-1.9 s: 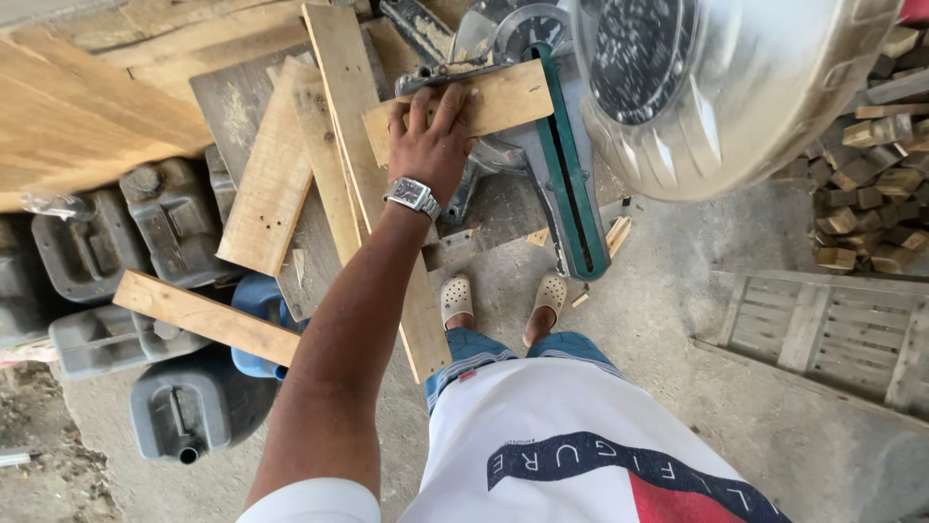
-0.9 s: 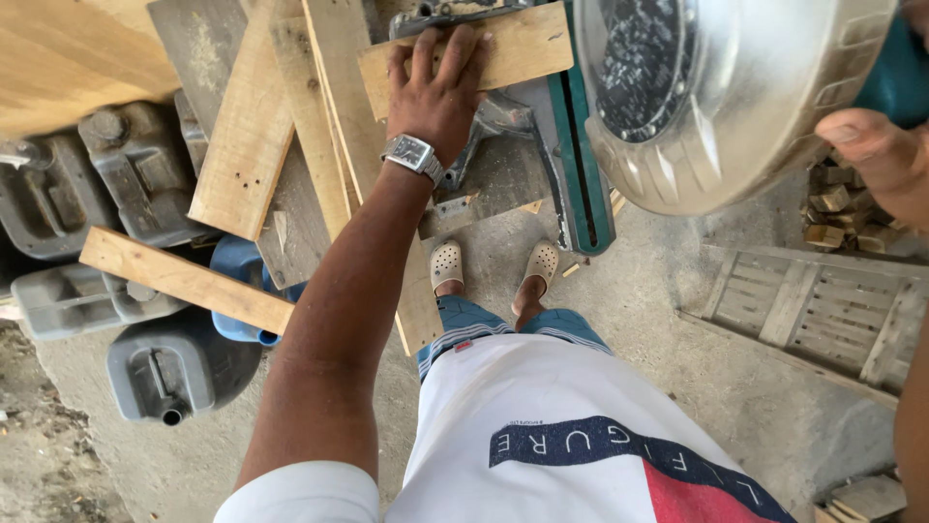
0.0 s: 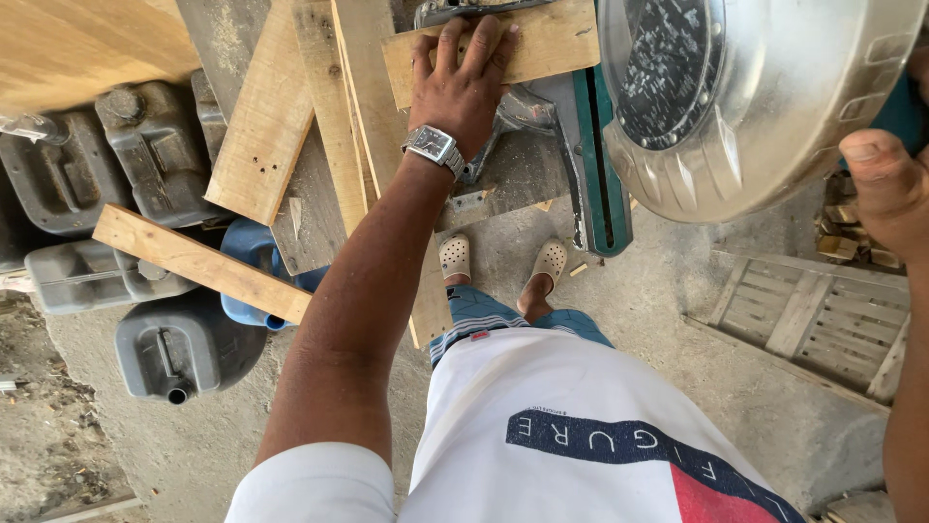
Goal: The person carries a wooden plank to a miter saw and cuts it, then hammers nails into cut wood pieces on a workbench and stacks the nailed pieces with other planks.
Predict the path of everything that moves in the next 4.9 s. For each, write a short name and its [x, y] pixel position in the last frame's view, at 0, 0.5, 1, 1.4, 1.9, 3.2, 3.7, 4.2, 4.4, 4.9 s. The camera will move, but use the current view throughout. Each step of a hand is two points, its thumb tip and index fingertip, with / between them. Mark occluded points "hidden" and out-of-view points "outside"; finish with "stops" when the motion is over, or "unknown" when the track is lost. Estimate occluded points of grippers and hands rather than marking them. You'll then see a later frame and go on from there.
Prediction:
short light wooden plank: [491, 51] [496, 49] [494, 48] [495, 50] [496, 52] [496, 55] [504, 90] [597, 304] [639, 386] outside
left hand: [512, 80]/[523, 4] [510, 84]/[520, 13] [510, 86]/[518, 14] [510, 85]/[521, 18] [508, 91]/[519, 21] [512, 89]/[522, 18] [498, 110]/[524, 65] [567, 313]/[578, 282] [631, 383]/[639, 368] outside
right hand: [827, 154]/[860, 82] [831, 177]/[857, 100] [816, 184]/[852, 140] [812, 190]/[844, 140] [821, 180]/[850, 123] [791, 173]/[805, 145] unknown

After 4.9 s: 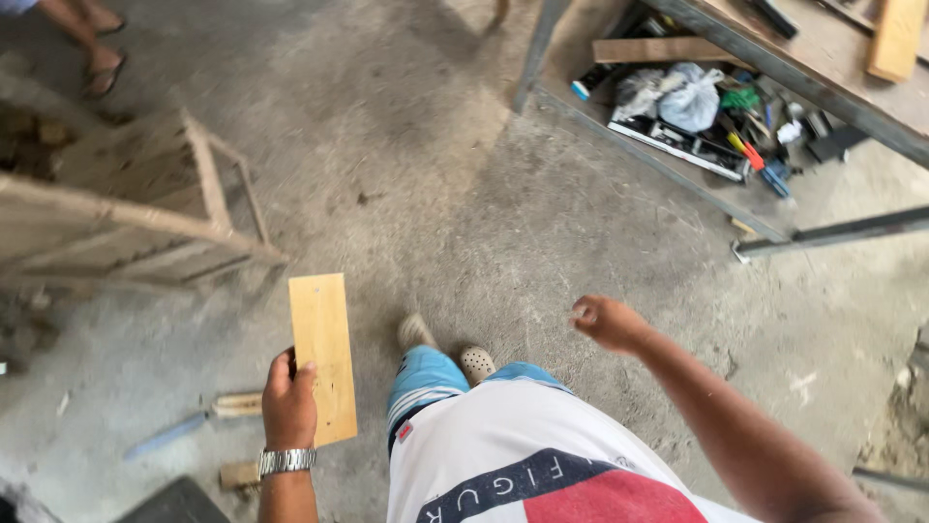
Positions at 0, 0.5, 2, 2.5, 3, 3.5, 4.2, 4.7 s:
short light wooden plank: [322, 359] [454, 69] outside outside outside outside outside outside
yellow-handled claw hammer: [769, 15] [769, 15] [682, 65] [703, 119] [699, 131] [761, 167] [702, 145] [712, 170]
left hand: [309, 368]/[300, 353] [442, 63]/[438, 58] outside outside outside outside outside outside
right hand: [570, 323]/[572, 311] [641, 242]/[647, 251] outside outside outside/[771, 15] outside/[801, 13] outside/[778, 23] [779, 11]/[768, 28]

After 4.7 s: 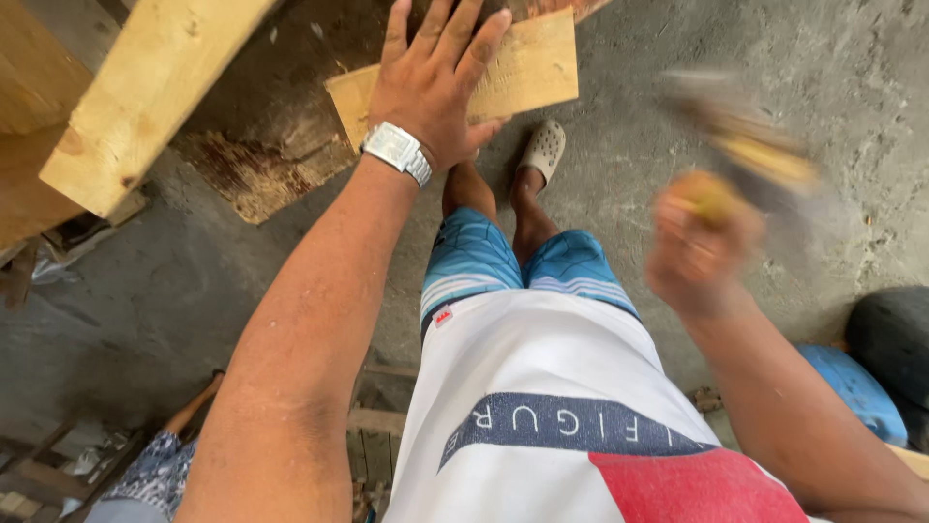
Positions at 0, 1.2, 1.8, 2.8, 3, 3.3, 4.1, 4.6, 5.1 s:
short light wooden plank: [453, 80] [463, 88] [462, 86] [464, 86] [490, 76] [507, 43] [515, 45] [518, 42] [508, 53]
yellow-handled claw hammer: [726, 182] [679, 158] [669, 118] [657, 144] [709, 135] [767, 99] outside [730, 83] [772, 162]
left hand: [497, 125]/[507, 11] [502, 129]/[518, 18] [504, 128]/[522, 16] [498, 130]/[525, 20] [531, 113]/outside [549, 85]/outside [558, 92]/outside [553, 88]/outside [556, 93]/outside
right hand: [661, 195]/[663, 197] [650, 181]/[661, 189] [669, 145]/[688, 166] [655, 170]/[681, 179] [698, 161]/[708, 178] [753, 145]/[759, 153] [813, 77]/[799, 124] [725, 120]/[750, 134] [747, 182]/[743, 206]

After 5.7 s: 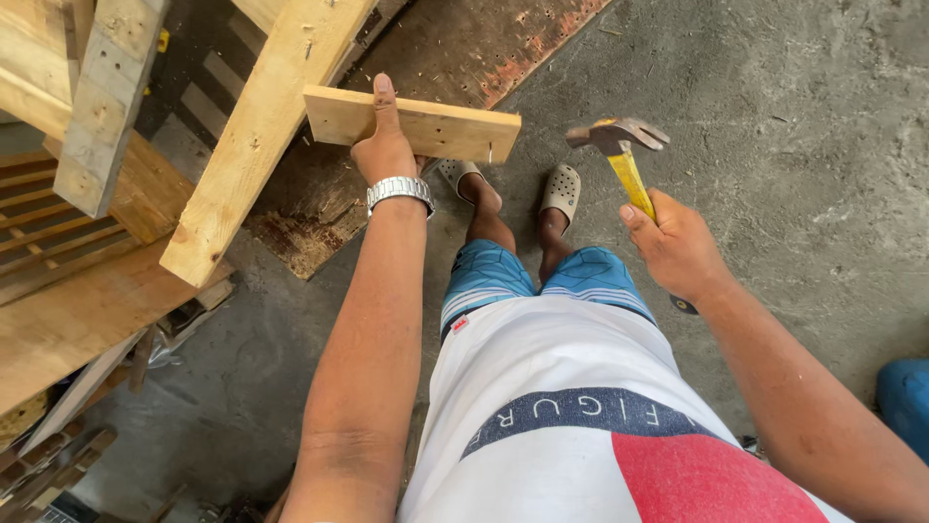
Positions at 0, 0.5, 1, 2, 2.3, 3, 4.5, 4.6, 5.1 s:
short light wooden plank: [412, 125] [441, 92] [315, 87] [259, 116] [263, 112] [258, 110] [254, 101] stops
yellow-handled claw hammer: [634, 189] [595, 147] [654, 154] outside outside [285, 38] outside outside outside
left hand: [385, 70]/[382, 112] [426, 133]/[404, 61] [361, 114]/[280, 82] [281, 83]/[204, 103] [284, 84]/[207, 101] [270, 72]/[194, 95] [270, 65]/[198, 91] stops
right hand: [626, 209]/[637, 229] [586, 167]/[599, 185] [636, 171]/[645, 192] outside outside [284, 11]/[268, 2] outside outside outside

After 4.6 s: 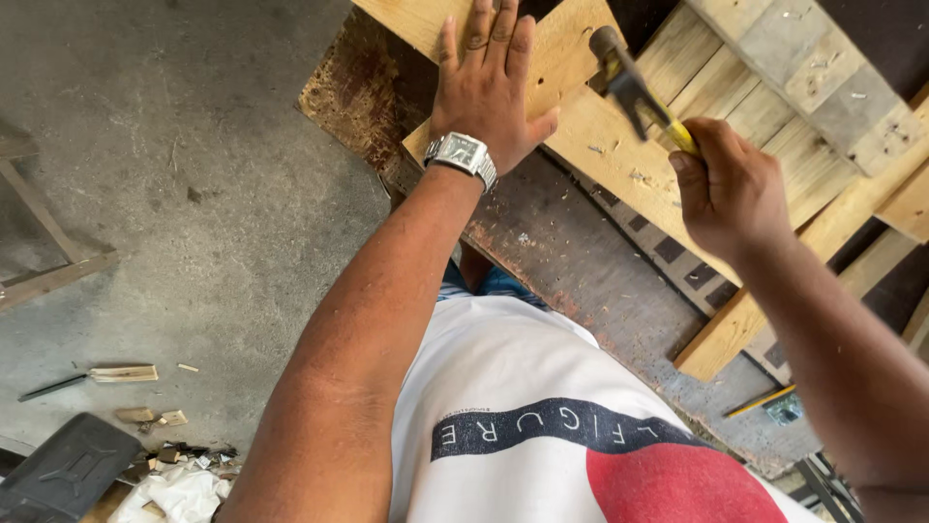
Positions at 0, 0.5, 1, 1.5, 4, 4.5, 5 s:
yellow-handled claw hammer: [668, 123] [767, 140] [729, 80] [694, 80] hidden hidden [680, 153]
right hand: [676, 151]/[687, 141] [706, 139]/[710, 132] [713, 120]/[715, 128] [708, 107]/[711, 114] unknown

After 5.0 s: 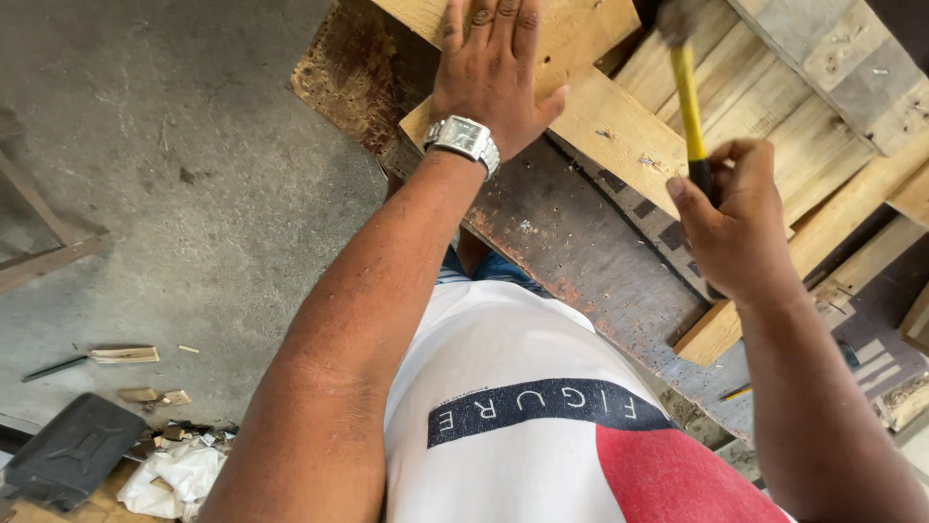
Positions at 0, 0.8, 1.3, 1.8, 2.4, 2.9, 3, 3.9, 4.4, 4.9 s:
short light wooden plank: [521, 68] [520, 65] [520, 68] [520, 70] [512, 72] [508, 79] [514, 69] [576, 222] [555, 234] [555, 234]
yellow-handled claw hammer: [694, 134] [698, 73] [779, 147] [717, 55] [677, 69] [669, 80] [687, 67] [703, 300] [560, 307] [553, 312]
slatted wooden panel with two long rails: [675, 70] [675, 70] [675, 70] [675, 70] [675, 70] [675, 70] [675, 70] [675, 70] [641, 84] outside
left hand: [559, 91]/outside [559, 86]/outside [558, 90]/outside [555, 93]/outside [553, 91]/outside [552, 92]/outside [549, 94]/outside [589, 210]/[637, 171] outside outside
right hand: [686, 183]/[710, 169] [703, 132]/[712, 121] [718, 122]/[732, 118] [734, 121]/[740, 120] [708, 111]/[719, 107] [693, 111]/[710, 108] [686, 114]/[706, 112] [666, 328]/[667, 331] [530, 338]/[536, 340] [521, 339]/[529, 338]

